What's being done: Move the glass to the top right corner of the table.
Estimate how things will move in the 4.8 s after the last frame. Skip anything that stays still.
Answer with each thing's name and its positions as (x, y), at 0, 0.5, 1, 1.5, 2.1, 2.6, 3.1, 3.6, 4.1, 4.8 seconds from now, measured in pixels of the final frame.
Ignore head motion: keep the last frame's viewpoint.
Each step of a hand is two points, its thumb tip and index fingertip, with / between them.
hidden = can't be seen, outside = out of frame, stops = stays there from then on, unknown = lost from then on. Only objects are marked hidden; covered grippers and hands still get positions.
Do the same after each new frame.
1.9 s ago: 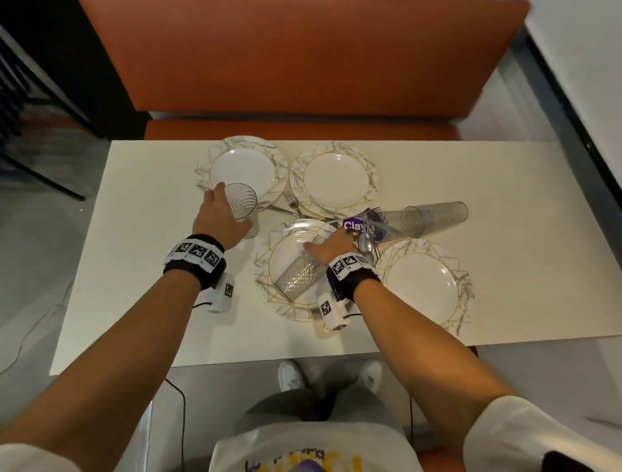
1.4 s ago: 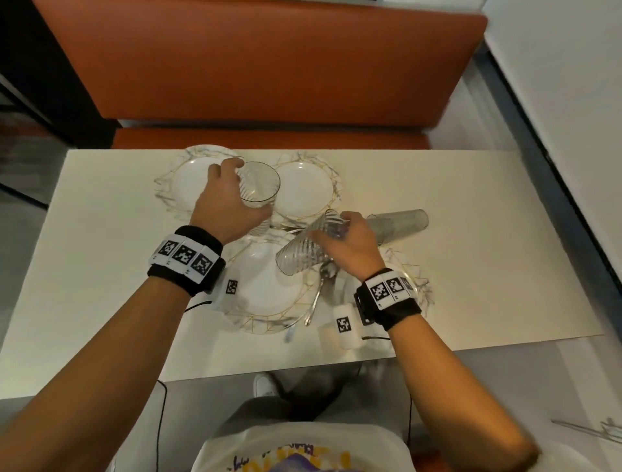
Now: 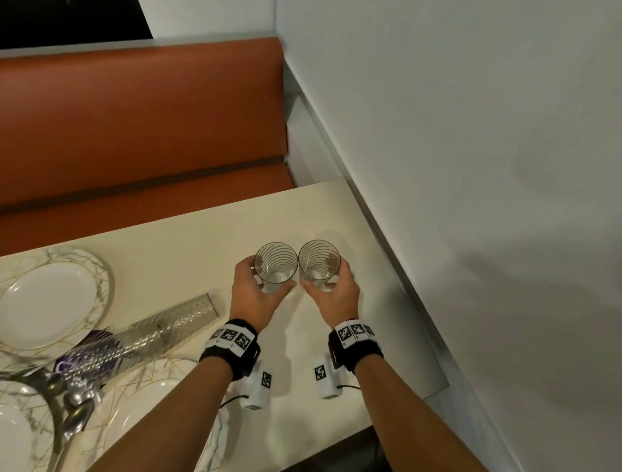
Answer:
ribbed clear glass: (276, 266) (302, 214) stops
ribbed clear glass: (319, 263) (339, 208) stops
ribbed clear glass: (112, 352) (112, 352) (112, 352) (112, 352) (111, 360) (74, 356) (187, 303) (273, 273) (309, 246) (317, 248)
ribbed clear glass: (182, 319) (182, 319) (182, 319) (182, 319) (179, 325) (189, 322) (259, 295) (327, 275) (351, 243) (354, 239)
left hand: (292, 281)/(260, 259) (316, 230)/(288, 210) (308, 242)/(279, 213) (189, 308)/(197, 303) (99, 397)/(81, 347) (69, 375)/(29, 324) (203, 319)/(165, 275) (289, 292)/(258, 261) (327, 262)/(295, 237) (321, 276)/(291, 245)
right hand: (300, 280)/(330, 256) (323, 228)/(343, 213) (324, 239)/(354, 220) (250, 306)/(249, 285) (177, 350)/(150, 316) (192, 341)/(173, 308) (240, 320)/(272, 287) (309, 295)/(340, 270) (337, 266)/(362, 242) (340, 270)/(365, 248)

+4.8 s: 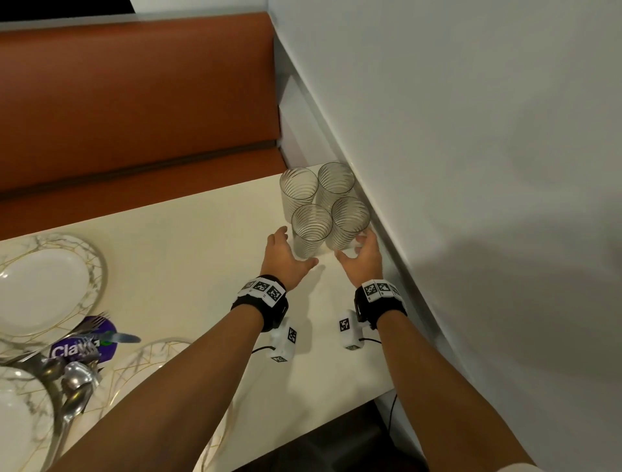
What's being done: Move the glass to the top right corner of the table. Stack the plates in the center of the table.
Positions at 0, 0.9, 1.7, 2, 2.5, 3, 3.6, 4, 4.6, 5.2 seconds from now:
white marbled plate with gold lines: (155, 404) (128, 445) outside outside outside outside outside outside hidden hidden
white marbled plate with gold lines: (41, 290) (41, 290) (41, 290) (41, 290) (45, 283) (78, 258) (35, 297) outside outside outside
white marbled plate with gold lines: (12, 428) (12, 428) (12, 428) (12, 428) (12, 428) (12, 428) (12, 428) (12, 428) (12, 428) outside
left hand: (316, 259)/(285, 228) (61, 386)/(65, 380) outside/(0, 361) outside outside outside outside outside outside outside
right hand: (335, 253)/(360, 231) (199, 380)/(208, 363) (112, 310)/(103, 303) (29, 280)/(37, 287) (84, 274)/(111, 257) (114, 226)/(117, 225) (49, 237)/(47, 237) (23, 299)/(22, 284) outside (19, 410)/(57, 375)

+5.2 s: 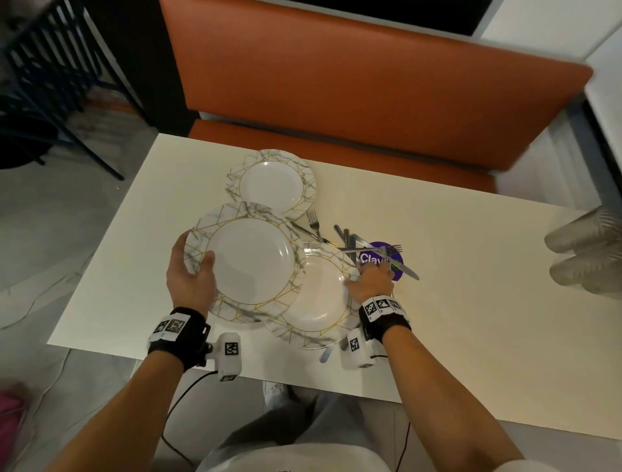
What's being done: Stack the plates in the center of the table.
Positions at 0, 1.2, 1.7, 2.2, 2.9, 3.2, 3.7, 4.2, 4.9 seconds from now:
white marbled plate with gold lines: (313, 294) (277, 265) (267, 237) (259, 229) (254, 238) (262, 242) hidden hidden hidden
white marbled plate with gold lines: (271, 186) (271, 186) (271, 186) (271, 182) (315, 153) (338, 201) (316, 274) (337, 297) (464, 324)
left hand: (209, 254)/(190, 232) (222, 236)/(229, 230) (239, 234)/(210, 221) (227, 235)/(201, 220) (221, 242)/(197, 226) (230, 238)/(211, 220) (250, 257)/(253, 231) (307, 272)/(299, 244) (444, 294)/(435, 267)
right hand: (343, 281)/(361, 272) (327, 245)/(332, 238) (318, 227)/(326, 219) (314, 179)/(325, 178) (359, 137)/(354, 131) (376, 160)/(364, 155) (365, 242)/(354, 235) (380, 288)/(387, 266) (505, 334)/(518, 319)

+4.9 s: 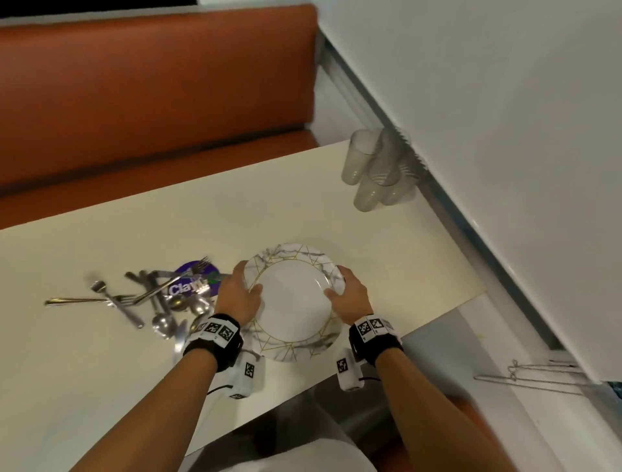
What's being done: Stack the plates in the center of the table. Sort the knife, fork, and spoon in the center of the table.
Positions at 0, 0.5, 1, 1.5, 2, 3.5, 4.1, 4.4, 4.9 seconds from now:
white marbled plate with gold lines: (293, 301) (345, 277) (380, 258) (388, 254) stops
steel table knife: hidden hidden hidden hidden hidden (148, 384) (133, 323) (138, 327) (136, 333)
steel table knife: hidden hidden hidden hidden hidden hidden (176, 343) (192, 340) (191, 338)
steel spoon: (197, 364) (197, 364) (197, 364) (197, 364) (197, 364) (197, 364) (195, 370) (222, 339) (224, 310)
steel fork: (174, 317) (174, 317) (174, 317) (174, 317) (174, 317) (174, 317) (174, 317) (186, 314) (192, 318)
left hand: (259, 286)/(244, 262) (318, 261)/(305, 240) (345, 263)/(331, 242) (349, 252)/(337, 242) (255, 284)/(262, 281) (156, 348)/(152, 349) (132, 351)/(144, 356) (136, 354)/(149, 360) (134, 355)/(148, 359)
right hand: (326, 290)/(335, 267) (378, 276)/(387, 256) (412, 258)/(422, 245) (419, 255)/(432, 242) (344, 276)/(335, 267) (158, 317)/(159, 317) (179, 349)/(181, 344) (221, 341)/(209, 332) (205, 348)/(204, 344)

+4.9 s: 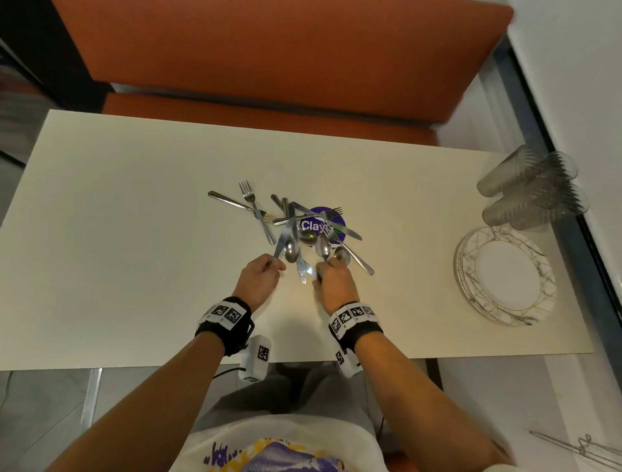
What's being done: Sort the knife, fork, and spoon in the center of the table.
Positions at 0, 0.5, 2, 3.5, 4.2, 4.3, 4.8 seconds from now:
steel table knife: (281, 244) (278, 246) (272, 240) (278, 234) (246, 250) (240, 252) (222, 259)
steel table knife: (309, 270) (321, 266) (325, 271) hidden hidden hidden hidden
steel table knife: (298, 251) (298, 251) (298, 251) (298, 251) (271, 273) (269, 275) (250, 299)
steel spoon: (340, 259) (345, 261) hidden (350, 278) stops
steel spoon: (325, 250) (330, 282) stops
left hand: (274, 261)/(283, 270) (270, 263)/(280, 272) (262, 265)/(275, 271) (267, 257)/(277, 268) (238, 271)/(252, 278) (232, 273)/(247, 280) (214, 279)/(230, 286)
right hand: (318, 283)/(318, 279) (332, 276)/(333, 275) (323, 253)/(323, 249) (306, 225)/(299, 233) (282, 294)/(273, 280) (285, 296)/(274, 275) (273, 298)/(266, 290)

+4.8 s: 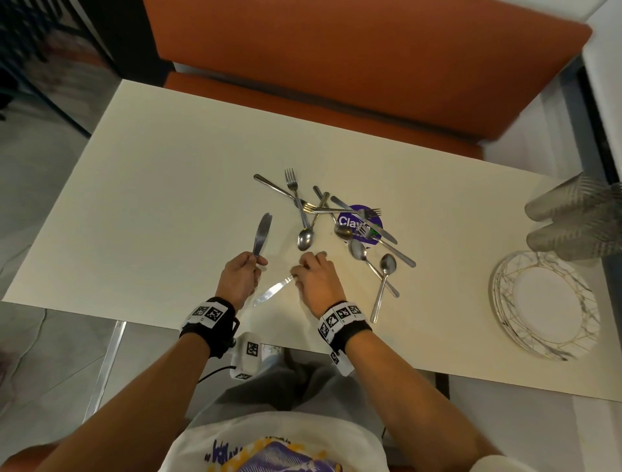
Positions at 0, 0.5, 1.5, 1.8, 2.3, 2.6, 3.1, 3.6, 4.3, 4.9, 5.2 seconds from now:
steel table knife: (260, 239) (270, 233) (308, 241) (315, 248) (314, 258) (315, 264) (325, 254) (347, 229) (352, 206) (370, 183) (381, 177)
steel table knife: (289, 280) (308, 259) (317, 242) (321, 246) hidden hidden hidden hidden hidden hidden hidden
steel table knife: (364, 220) (364, 220) (364, 220) (364, 220) (364, 220) (364, 220) (364, 220) (364, 220) (375, 221) (446, 208) (431, 205)
left hand: (250, 258)/(264, 266) (262, 253)/(275, 259) (307, 257)/(316, 262) (309, 263)/(322, 269) (310, 263)/(325, 266) (310, 266)/(325, 278) (304, 275)/(309, 291) (330, 237)/(332, 257) (338, 218)/(347, 236) (360, 207)/(370, 212) (369, 201)/(380, 210)
right hand: (301, 286)/(296, 277) (316, 271)/(320, 270) (325, 246)/(328, 238) (330, 239)/(331, 238) (323, 243)/(331, 228) (338, 236)/(333, 233) (348, 227)/(342, 222) (372, 208)/(363, 207) (387, 235)/(390, 234) (459, 195)/(452, 193) (436, 172)/(437, 169)

